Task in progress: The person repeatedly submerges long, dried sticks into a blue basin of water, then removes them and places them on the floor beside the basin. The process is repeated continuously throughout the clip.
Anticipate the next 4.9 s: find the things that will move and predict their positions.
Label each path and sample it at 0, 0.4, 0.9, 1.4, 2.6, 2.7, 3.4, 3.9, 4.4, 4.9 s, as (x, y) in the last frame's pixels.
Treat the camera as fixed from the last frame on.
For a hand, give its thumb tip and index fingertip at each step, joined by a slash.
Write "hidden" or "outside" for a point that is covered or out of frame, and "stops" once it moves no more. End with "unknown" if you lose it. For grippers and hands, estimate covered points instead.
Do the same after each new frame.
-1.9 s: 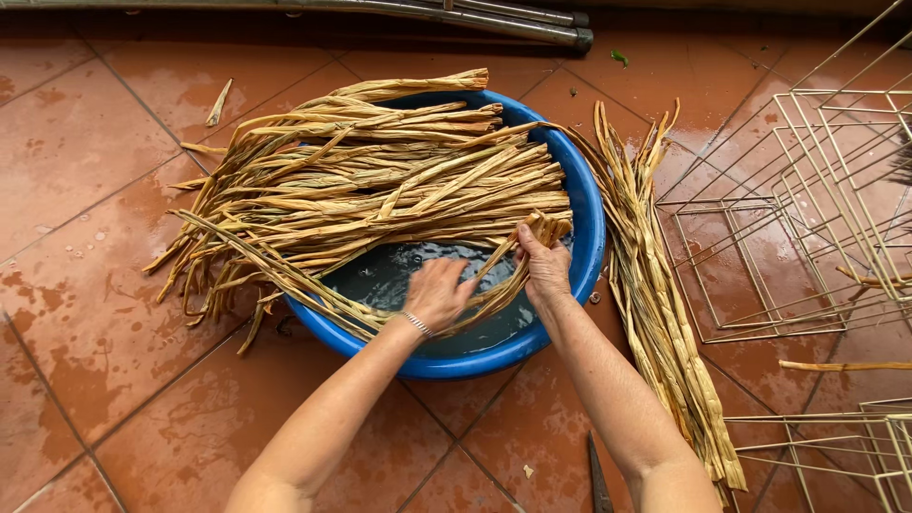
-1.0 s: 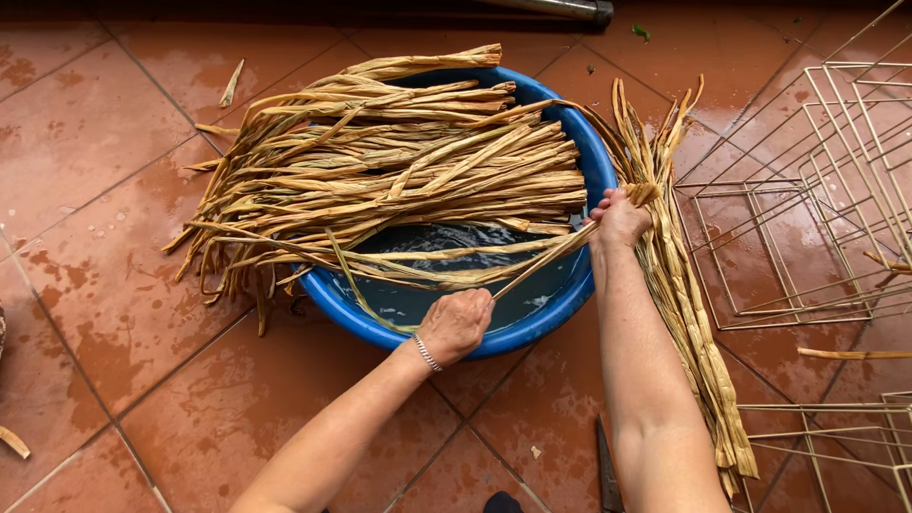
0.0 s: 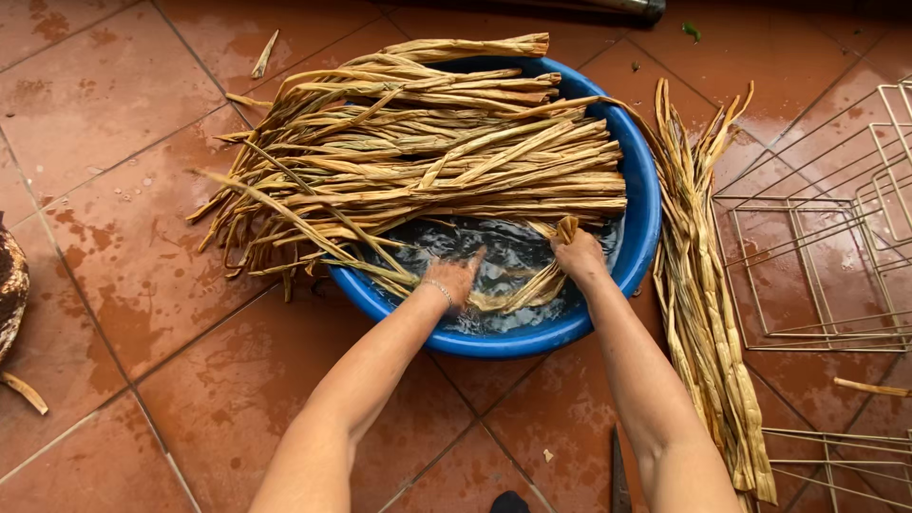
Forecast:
bundle of dried stalks: (477, 302) (479, 255) (530, 264) (509, 266) (492, 271) (494, 268) (486, 267) (482, 287) (459, 272) (499, 263)
left hand: (462, 308)/(476, 258) (458, 278)/(447, 262) (483, 285)/(479, 285) (455, 285)/(451, 282) (395, 272)/(397, 270) (423, 282)/(428, 261) (379, 268)/(381, 268) (476, 306)/(479, 265) (395, 271)/(398, 269) (436, 278)/(437, 266)
right hand: (554, 239)/(560, 236) (650, 197)/(652, 204) (508, 289)/(478, 247) (561, 259)/(562, 257) (546, 279)/(545, 277) (535, 284)/(538, 281) (551, 274)/(540, 265) (504, 294)/(503, 288) (534, 287)/(527, 279) (626, 287)/(620, 289)

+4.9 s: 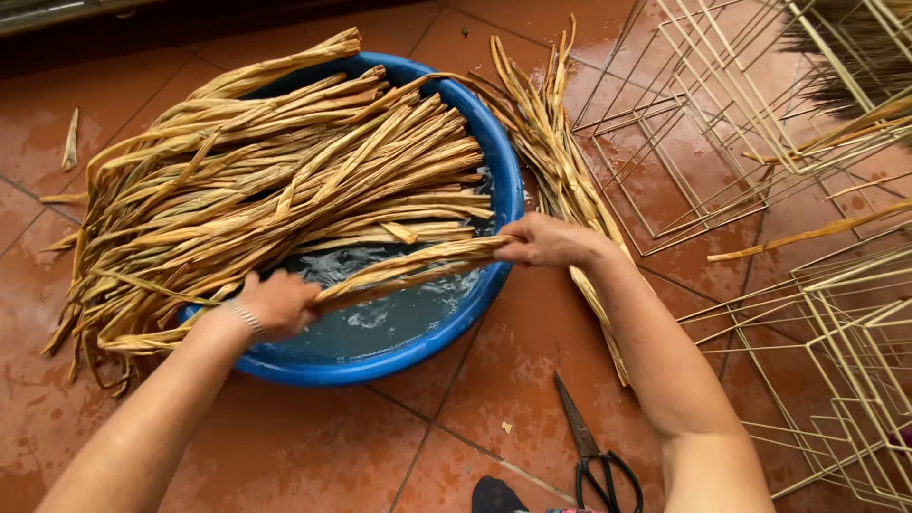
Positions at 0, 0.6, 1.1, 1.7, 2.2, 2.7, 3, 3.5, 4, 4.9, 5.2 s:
bundle of dried stalks: (370, 279) (611, 181) (597, 202) (595, 210) hidden hidden hidden hidden hidden hidden hidden
single curved dried stalk: (445, 76) (445, 76) (445, 76) (445, 76) (452, 73) (509, 67) (526, 24) (398, 51) (398, 51) hidden hidden
bundle of dried stalks: hidden hidden hidden hidden hidden hidden hidden hidden (336, 315) (330, 301) (389, 301)
left hand: (314, 318)/(314, 303) (521, 206)/(545, 173) (418, 304)/(416, 297) (417, 319)/(408, 310) (416, 312)/(407, 307) (415, 311)/(403, 307) (410, 313)/(398, 315) (332, 288)/(336, 264) (346, 310)/(349, 312) (398, 266)/(397, 281) (364, 312)/(358, 316)
right hand: (497, 257)/(496, 258) (657, 278)/(658, 282) (644, 325)/(658, 296) (483, 150)/(470, 143) (515, 103)/(506, 95) (559, 114)/(575, 87) (550, 123)/(562, 107) (402, 272)/(413, 266) (381, 249)/(379, 248) (452, 217)/(436, 222) (538, 216)/(534, 216)

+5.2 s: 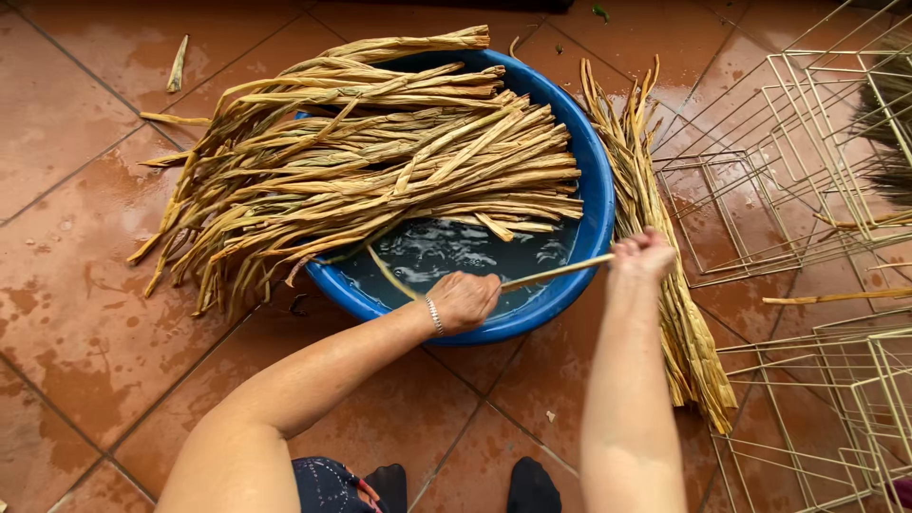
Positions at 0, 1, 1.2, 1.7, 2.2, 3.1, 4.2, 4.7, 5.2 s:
bundle of dried stalks: (506, 285) (452, 268) (459, 269) (455, 279) (458, 230) (439, 257) (472, 261) (491, 279) (446, 287)
left hand: (501, 290)/(489, 292) (437, 279)/(430, 286) (432, 281)/(426, 283) (420, 250)/(417, 243) (444, 240)/(444, 236) (395, 224)/(396, 213) (505, 240)/(500, 250) (499, 282)/(488, 292) (424, 297)/(416, 300)
right hand: (650, 235)/(649, 234) (497, 259)/(492, 248) (541, 243)/(542, 236) (462, 269)/(458, 260) (507, 228)/(494, 233) (498, 225)/(496, 229) (511, 227)/(500, 232) (520, 246)/(522, 244) (520, 240)/(520, 237)

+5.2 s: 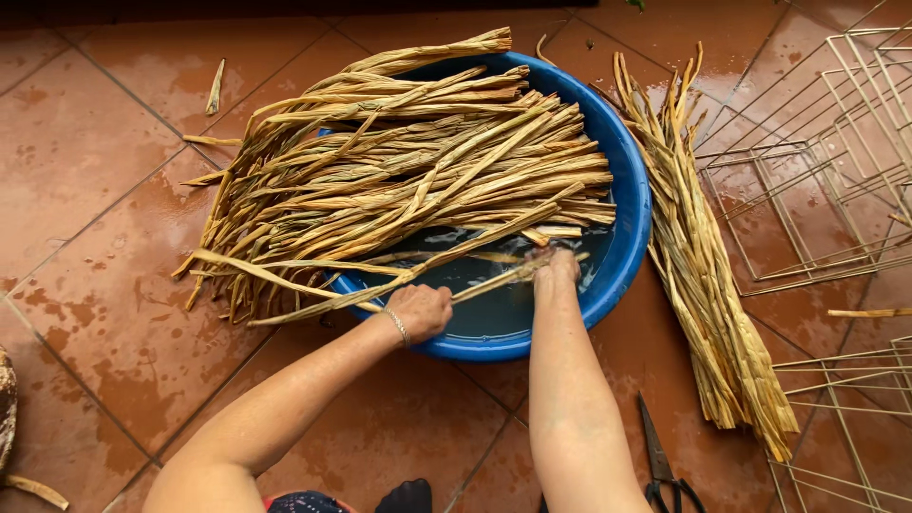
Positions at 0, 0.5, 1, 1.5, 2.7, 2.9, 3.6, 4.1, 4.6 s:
bundle of dried stalks: (470, 292) (497, 277) (493, 287) (468, 263) (459, 270) (462, 274) (453, 286) (477, 285) (476, 271)
left hand: (446, 304)/(438, 307) (494, 282)/(493, 273) (491, 289)/(480, 299) (442, 268)/(439, 284) (423, 293)/(416, 301) (464, 287)/(459, 290) (382, 300)/(367, 305) (479, 254)/(466, 227) (465, 275)/(463, 281)
right hand: (548, 241)/(549, 237) (535, 231)/(537, 223) (551, 236)/(548, 234) (566, 216)/(564, 228) (529, 226)/(532, 226) (473, 269)/(469, 268) (543, 265)/(553, 259) (503, 254)/(504, 258) (547, 213)/(543, 218)

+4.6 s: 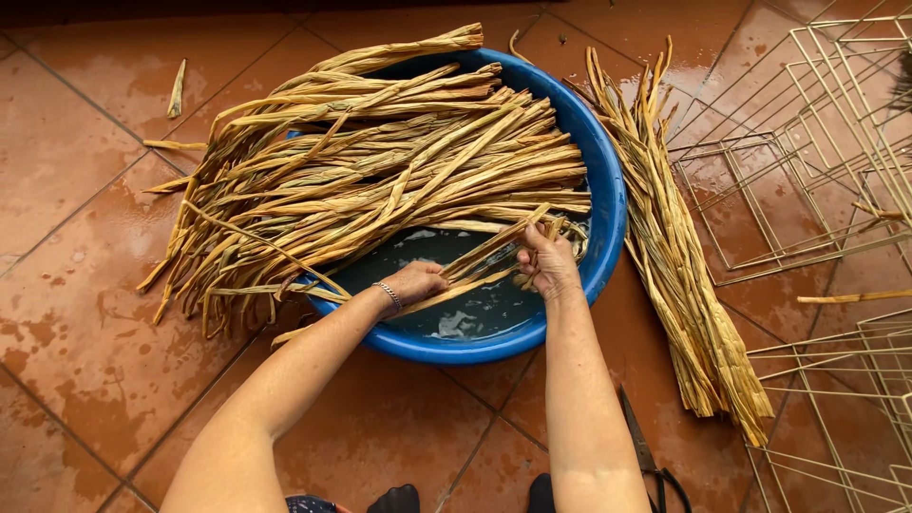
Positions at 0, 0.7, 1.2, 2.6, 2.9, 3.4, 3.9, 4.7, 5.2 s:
bundle of dried stalks: (459, 281) (485, 267) (499, 258) (433, 252) (466, 272) (451, 296) (454, 267) (531, 244) (585, 146)
left hand: (448, 285)/(446, 291) (500, 268)/(486, 269) (505, 260)/(501, 260) (345, 279)/(339, 281) (442, 267)/(446, 262) (408, 306)/(409, 305) (418, 280)/(425, 256) (494, 285)/(488, 195) (502, 257)/(490, 262)
right hand: (528, 221)/(524, 225) (508, 231)/(506, 236) (513, 231)/(503, 238) (598, 205)/(581, 200) (466, 262)/(465, 236) (507, 273)/(508, 262) (491, 256)/(490, 244) (498, 170)/(509, 180) outside

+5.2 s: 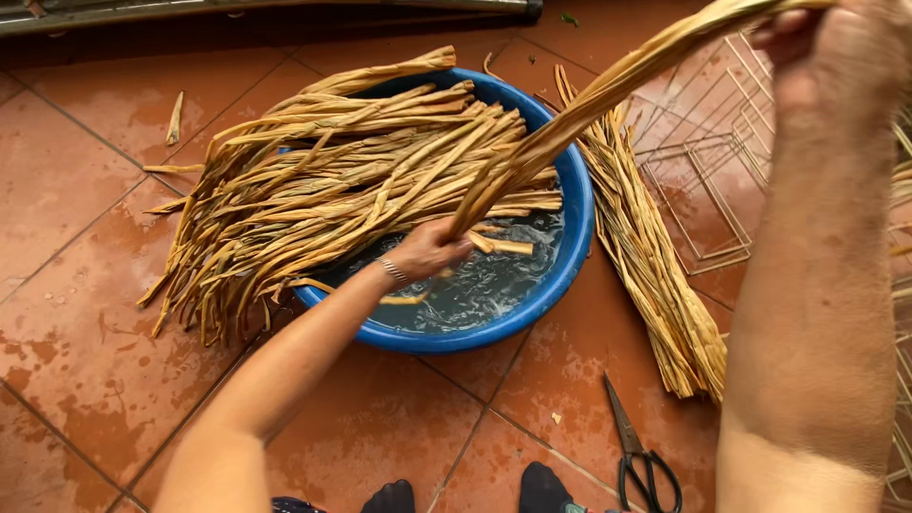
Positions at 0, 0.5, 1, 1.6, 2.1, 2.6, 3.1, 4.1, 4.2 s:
bundle of dried stalks: (549, 143) (564, 249) (671, 217) (634, 241) (649, 262) (649, 262) hidden hidden hidden
bundle of dried stalks: hidden hidden hidden hidden hidden (402, 203) (378, 211) (411, 273) (414, 274)
left hand: (476, 244)/(466, 250) (426, 241)/(416, 248) (635, 187)/(629, 189) (430, 303)/(433, 296) (413, 315)/(416, 308) (412, 269)/(424, 242) (391, 251)/(388, 222) (397, 298)/(397, 263) (401, 297)/(399, 276)
right hand: outside (759, 192)/(767, 196) (794, 306)/(802, 303) (695, 377)/(705, 368) (752, 407)/(736, 420) (705, 363)/(714, 367) (504, 310)/(508, 308) (549, 185)/(542, 177) (557, 179)/(541, 171)

